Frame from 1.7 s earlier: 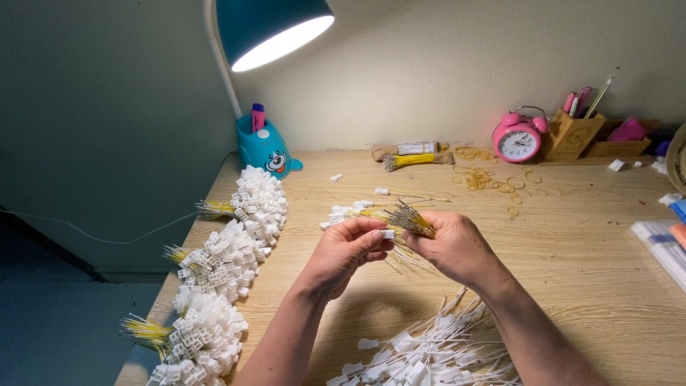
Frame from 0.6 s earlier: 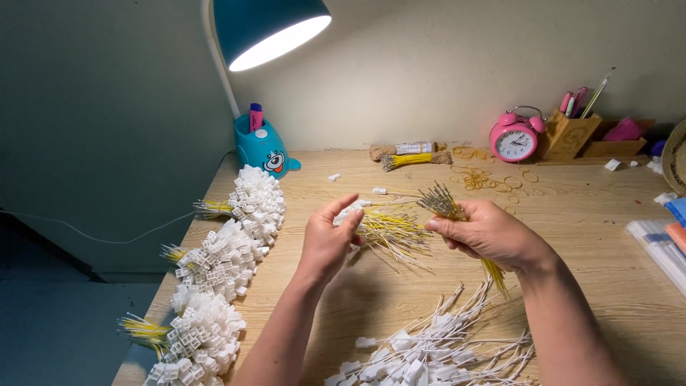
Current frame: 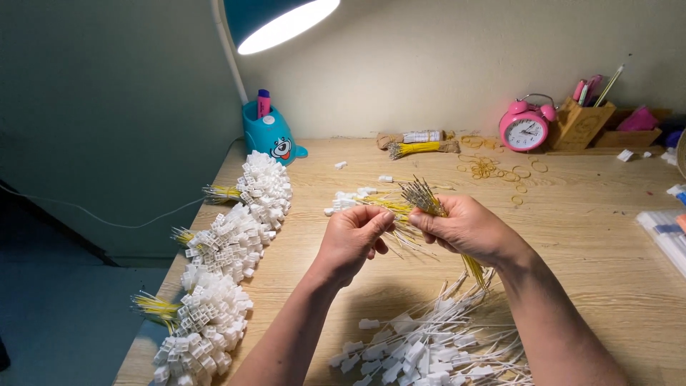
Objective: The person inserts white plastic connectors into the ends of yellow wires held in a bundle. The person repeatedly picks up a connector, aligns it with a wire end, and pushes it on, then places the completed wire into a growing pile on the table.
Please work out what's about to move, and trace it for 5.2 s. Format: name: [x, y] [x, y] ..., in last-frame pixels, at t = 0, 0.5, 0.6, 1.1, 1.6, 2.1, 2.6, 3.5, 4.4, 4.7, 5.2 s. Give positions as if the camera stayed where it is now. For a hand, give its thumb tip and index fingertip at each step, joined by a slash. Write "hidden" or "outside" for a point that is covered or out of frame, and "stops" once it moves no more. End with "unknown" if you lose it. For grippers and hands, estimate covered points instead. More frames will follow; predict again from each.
bundle of yellow wires: [434, 209] [431, 207] [431, 205] [430, 207] [432, 205] [432, 203] [426, 207] [425, 209] [424, 211] stops
white connector with wire: [369, 324] [369, 324] [369, 324] [369, 324] [372, 320] [372, 234] [377, 217] [382, 220] [387, 223] stops
left hand: [392, 213]/[393, 216] [393, 212]/[392, 217] [390, 209]/[390, 216] [386, 214]/[386, 218] [361, 325]/[368, 314] [370, 246]/[366, 227] [380, 225]/[378, 208] [378, 221]/[380, 212] [382, 223]/[383, 216] stops
right hand: [405, 213]/[418, 226] [406, 214]/[413, 218] [407, 210]/[413, 217] [406, 212]/[415, 220] [408, 214]/[418, 222] [407, 213]/[413, 220] [405, 221]/[413, 231] [407, 219]/[418, 233] [405, 224]/[413, 234] stops

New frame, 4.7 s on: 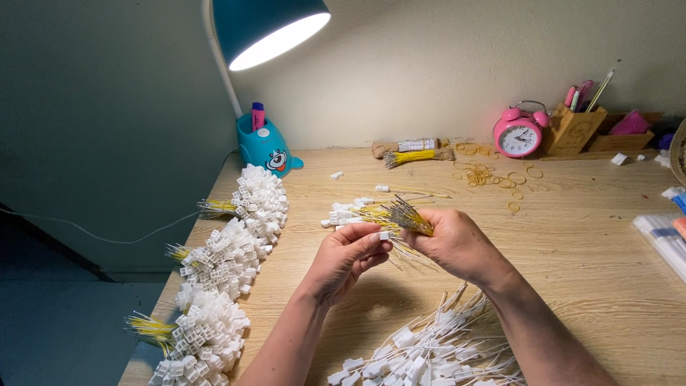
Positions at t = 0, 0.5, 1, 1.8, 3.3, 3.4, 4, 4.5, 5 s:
bundle of yellow wires: [418, 222] [416, 223] [411, 226] [408, 227] [426, 219] [425, 220] [429, 216] stops
white connector with wire: hidden hidden hidden hidden hidden hidden [392, 336] [407, 324] [377, 229]
left hand: [378, 235]/[379, 228] [381, 236]/[381, 227] [380, 239]/[381, 230] [382, 243]/[383, 233] [388, 222]/[390, 225] [388, 224]/[389, 226] [394, 345]/[391, 336] [412, 326]/[408, 322] [372, 228]/[373, 219]
right hand: [400, 238]/[408, 246] [399, 239]/[411, 246] [396, 239]/[408, 246] [394, 242]/[404, 248] [404, 226]/[418, 241] [400, 228]/[416, 243] [408, 227]/[412, 231] stops

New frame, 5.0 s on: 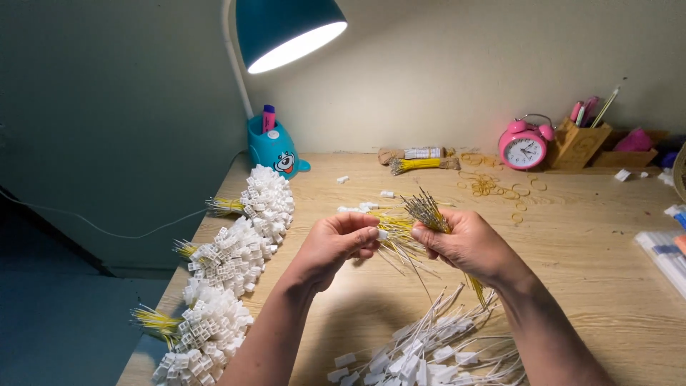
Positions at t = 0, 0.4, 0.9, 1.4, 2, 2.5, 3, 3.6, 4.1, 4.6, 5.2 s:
bundle of yellow wires: [436, 221] [428, 222] [426, 222] [423, 224] [415, 228] [419, 224] [441, 267] [461, 239] [530, 225] [547, 240] [524, 230]
white connector with wire: [382, 234] [381, 226] [383, 228] [386, 227] [390, 231] [386, 227] [338, 205] hidden hidden hidden hidden
pile of connectors with white wires: [429, 353] [429, 353] [429, 353] [429, 353] [429, 353] [429, 353] [429, 353] [429, 353] [447, 375] [435, 365] [420, 348]
left hand: [378, 232]/[378, 223] [376, 222]/[379, 216] [377, 223]/[380, 217] [380, 222]/[381, 216] [385, 226]/[386, 221] [382, 222]/[381, 215] [330, 202]/[331, 198] [398, 244]/[403, 239] outside outside outside
right hand: [413, 229]/[419, 237] [405, 225]/[413, 238] [407, 231]/[414, 241] [405, 235]/[412, 245] [399, 238]/[408, 244] [399, 228]/[396, 231] [424, 279]/[430, 288] [439, 236]/[442, 258] [506, 217]/[497, 229] [523, 237]/[514, 248] [503, 230]/[493, 242]

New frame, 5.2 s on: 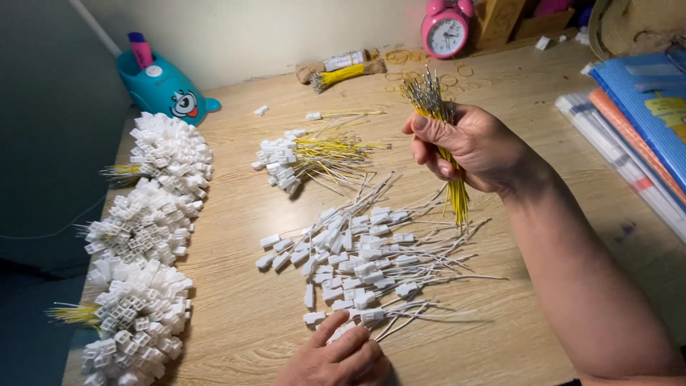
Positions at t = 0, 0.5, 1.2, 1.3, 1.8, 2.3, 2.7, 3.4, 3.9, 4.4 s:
bundle of yellow wires: [437, 116] [397, 134] [369, 143] [362, 144] [350, 143] [354, 130] [350, 125] [361, 111] [360, 114] [356, 118]
white connector with wire: hidden [296, 255] [281, 225] [275, 188] [305, 139] [298, 149] [296, 147] [305, 141] stops
pile of connectors with white wires: [357, 261] [335, 240] stops
left hand: [373, 352]/[375, 350] [302, 262]/[289, 262] [283, 235]/[279, 224] [279, 199]/[281, 190] [306, 135]/[317, 130] [296, 129]/[304, 145] [292, 130]/[303, 143] [300, 142]/[307, 135] stops
right hand: [417, 121]/[410, 137] [381, 134]/[370, 149] [360, 159]/[358, 158] [354, 165]/[361, 165] [333, 156]/[341, 157] [335, 140]/[344, 151] [328, 141]/[337, 145] [343, 127]/[347, 133] [343, 124]/[348, 138] [344, 133]/[353, 141]

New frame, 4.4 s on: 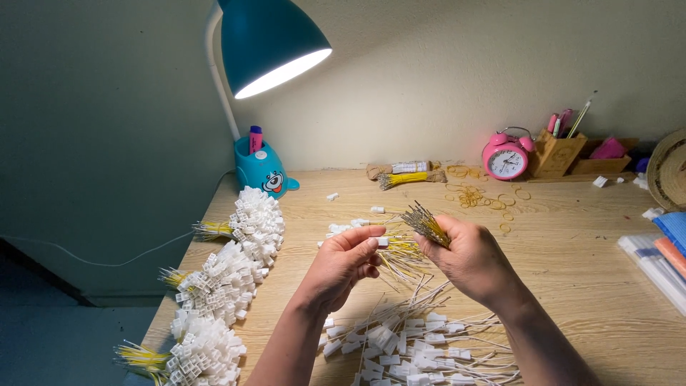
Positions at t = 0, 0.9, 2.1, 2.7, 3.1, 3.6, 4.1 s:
bundle of yellow wires: [433, 231] [427, 234] [420, 240] [469, 218] [432, 232] [414, 249] [434, 235]
white connector with wire: [382, 241] [386, 244] [394, 248] [350, 230] hidden hidden hidden
left hand: [378, 241]/[384, 230] [380, 242]/[388, 232] [389, 247]/[395, 239] [346, 235]/[345, 221] [380, 233]/[383, 223] [386, 229]/[384, 227] [375, 295]/[371, 292]
right hand: [420, 241]/[428, 250] [414, 247]/[423, 256] [407, 255]/[420, 260] [449, 223]/[455, 233] [409, 240]/[412, 246] [397, 258]/[403, 267] [414, 244]/[416, 246]

